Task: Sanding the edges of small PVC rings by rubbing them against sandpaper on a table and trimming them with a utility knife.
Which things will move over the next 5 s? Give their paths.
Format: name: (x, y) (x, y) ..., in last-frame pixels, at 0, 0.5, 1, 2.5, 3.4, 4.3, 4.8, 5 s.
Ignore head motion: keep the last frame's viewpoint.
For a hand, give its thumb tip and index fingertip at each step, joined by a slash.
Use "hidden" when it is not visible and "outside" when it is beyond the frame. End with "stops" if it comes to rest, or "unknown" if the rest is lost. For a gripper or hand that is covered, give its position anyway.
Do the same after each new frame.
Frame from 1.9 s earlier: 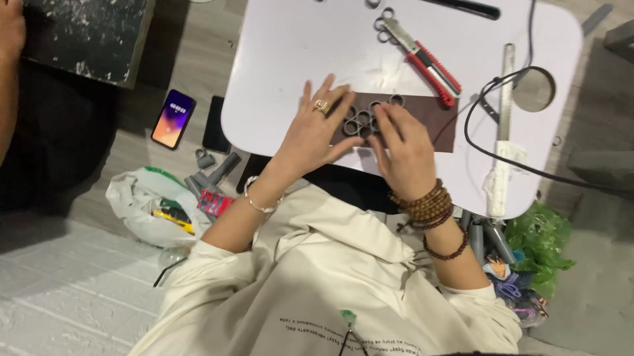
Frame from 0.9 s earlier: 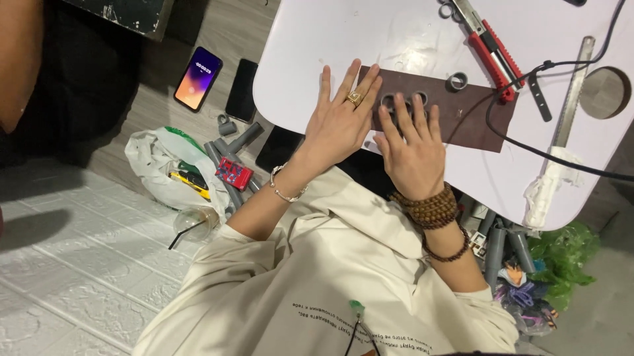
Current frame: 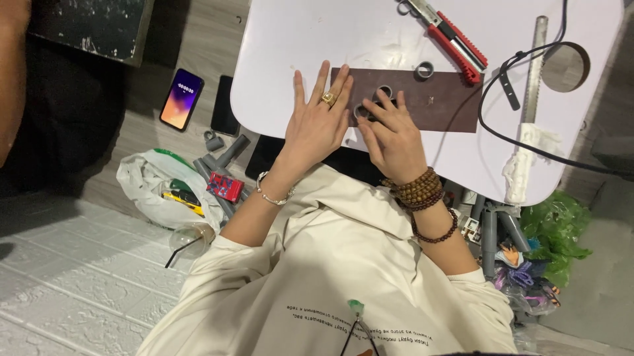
cluster of joined gray PVC rings: (376, 108) (381, 107) (404, 100) (397, 106) (393, 109) (386, 105) (402, 108) (396, 94)
right hand: (362, 126)/(360, 125) (355, 125)/(371, 102) (418, 98)/(429, 74) (373, 130)/(378, 112) (388, 120)/(389, 113) (374, 123)/(377, 111) (386, 117)/(387, 106) (371, 121)/(383, 87)

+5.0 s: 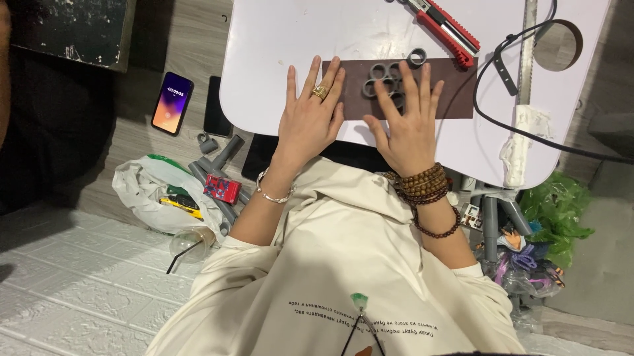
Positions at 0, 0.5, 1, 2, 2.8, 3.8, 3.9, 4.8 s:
cluster of joined gray PVC rings: (387, 84) (399, 93) (380, 96) (378, 86) (391, 87) (399, 79) (398, 75) (402, 84)
brown sandpaper sheet: (397, 89) (398, 89) (398, 90) (400, 86) (410, 82) (414, 72) (417, 69) (418, 68)
left hand: (340, 106)/(340, 68) (339, 107)/(339, 68) (340, 106)/(340, 68) (343, 104)/(345, 69) (352, 99)/(356, 63) (357, 89)/(362, 52) stops
right hand: (363, 113)/(374, 78) (394, 101)/(414, 74) (376, 110)/(398, 77) (380, 106)/(383, 103) (375, 107)/(407, 69) (398, 76)/(402, 56) (379, 91)/(387, 62) (380, 102)/(389, 72)

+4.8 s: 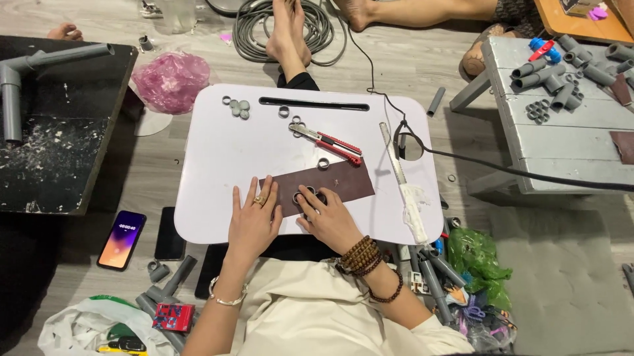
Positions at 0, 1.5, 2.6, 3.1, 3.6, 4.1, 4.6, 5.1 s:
cluster of joined gray PVC rings: (309, 200) (304, 197) (300, 198) (298, 199) (297, 196) (301, 210) (314, 202) (305, 220)
right hand: (298, 216)/(297, 194) (296, 217)/(292, 196) (291, 217)/(291, 196) (289, 221)/(288, 199) (294, 215)/(287, 196) (299, 226)/(292, 205) (302, 213)/(298, 195) (288, 240)/(288, 212)

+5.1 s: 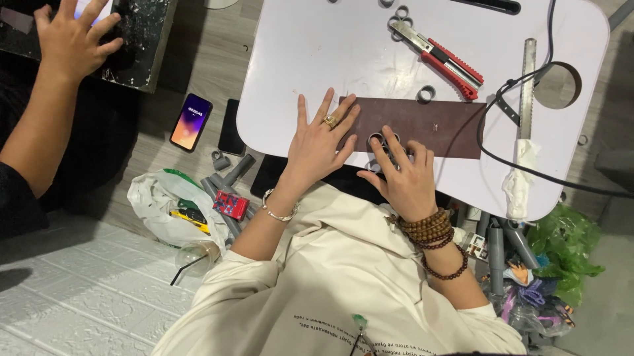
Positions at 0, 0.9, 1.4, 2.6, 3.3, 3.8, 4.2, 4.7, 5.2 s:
cluster of joined gray PVC rings: (386, 151) (378, 181) (378, 187) (383, 185) (380, 181) (380, 181) (378, 179) (377, 178) (378, 148)
brown sandpaper sheet: (410, 128) (413, 149) (411, 153) (413, 154) (412, 155) (412, 155) (413, 155) (413, 155) (416, 148)
left hand: (354, 136)/(358, 107) (362, 150)/(364, 128) (363, 149)/(364, 129) (359, 150)/(367, 129) (359, 148)/(366, 129) (356, 145)/(369, 130) (357, 143)/(370, 131) (356, 143)/(370, 129) (333, 96)/(327, 82)
right hand: (360, 167)/(370, 137) (373, 179)/(374, 154) (383, 187)/(374, 161) (362, 191)/(378, 158) (359, 189)/(374, 155) (362, 187)/(376, 155) (362, 184)/(372, 152) (362, 183)/(371, 151) (348, 171)/(377, 125)

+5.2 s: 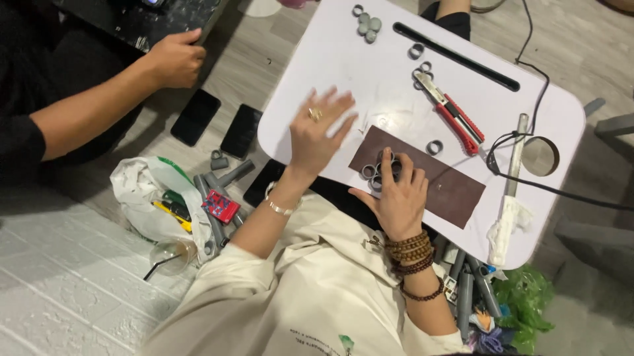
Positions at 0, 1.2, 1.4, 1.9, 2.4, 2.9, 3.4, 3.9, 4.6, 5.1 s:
cluster of joined gray PVC rings: (382, 171) (398, 179) (397, 169) (401, 164) (401, 169) (401, 164) (403, 167) (403, 167) (411, 173) (413, 175)
left hand: (355, 114)/(355, 100) (374, 149)/(380, 133) (375, 149)/(383, 132) (375, 149)/(381, 131) (375, 149)/(380, 130) (373, 147)/(378, 128) (375, 147)/(380, 127) (378, 148)/(384, 127) stops
right hand: (349, 186)/(387, 150) (382, 188)/(392, 161) (391, 186)/(383, 155) (381, 177)/(390, 151) (380, 185)/(390, 154) (381, 180)/(387, 152) (382, 180)/(391, 155) (385, 182)/(393, 157) (393, 191)/(400, 162) (393, 185)/(402, 163)

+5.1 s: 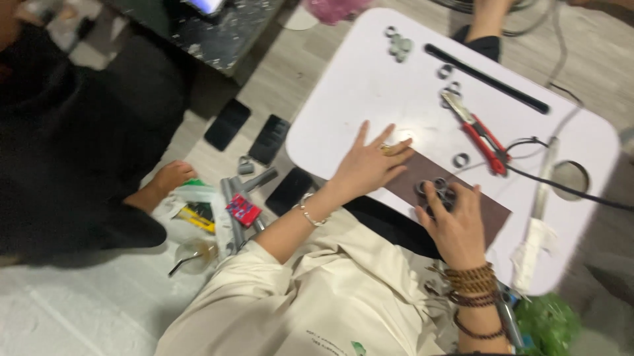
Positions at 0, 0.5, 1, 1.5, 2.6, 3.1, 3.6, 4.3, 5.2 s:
cluster of joined gray PVC rings: (437, 196) (419, 186) (418, 179) (421, 177) (420, 177) (421, 176) (422, 178) (421, 179) (441, 176)
right hand: (417, 205)/(427, 184) (400, 195)/(414, 173) (402, 187)/(413, 166) (405, 187)/(414, 165) (407, 187)/(413, 166) (407, 186)/(414, 165) (411, 186)/(414, 166) (411, 188)/(418, 165) (428, 183)/(457, 161)

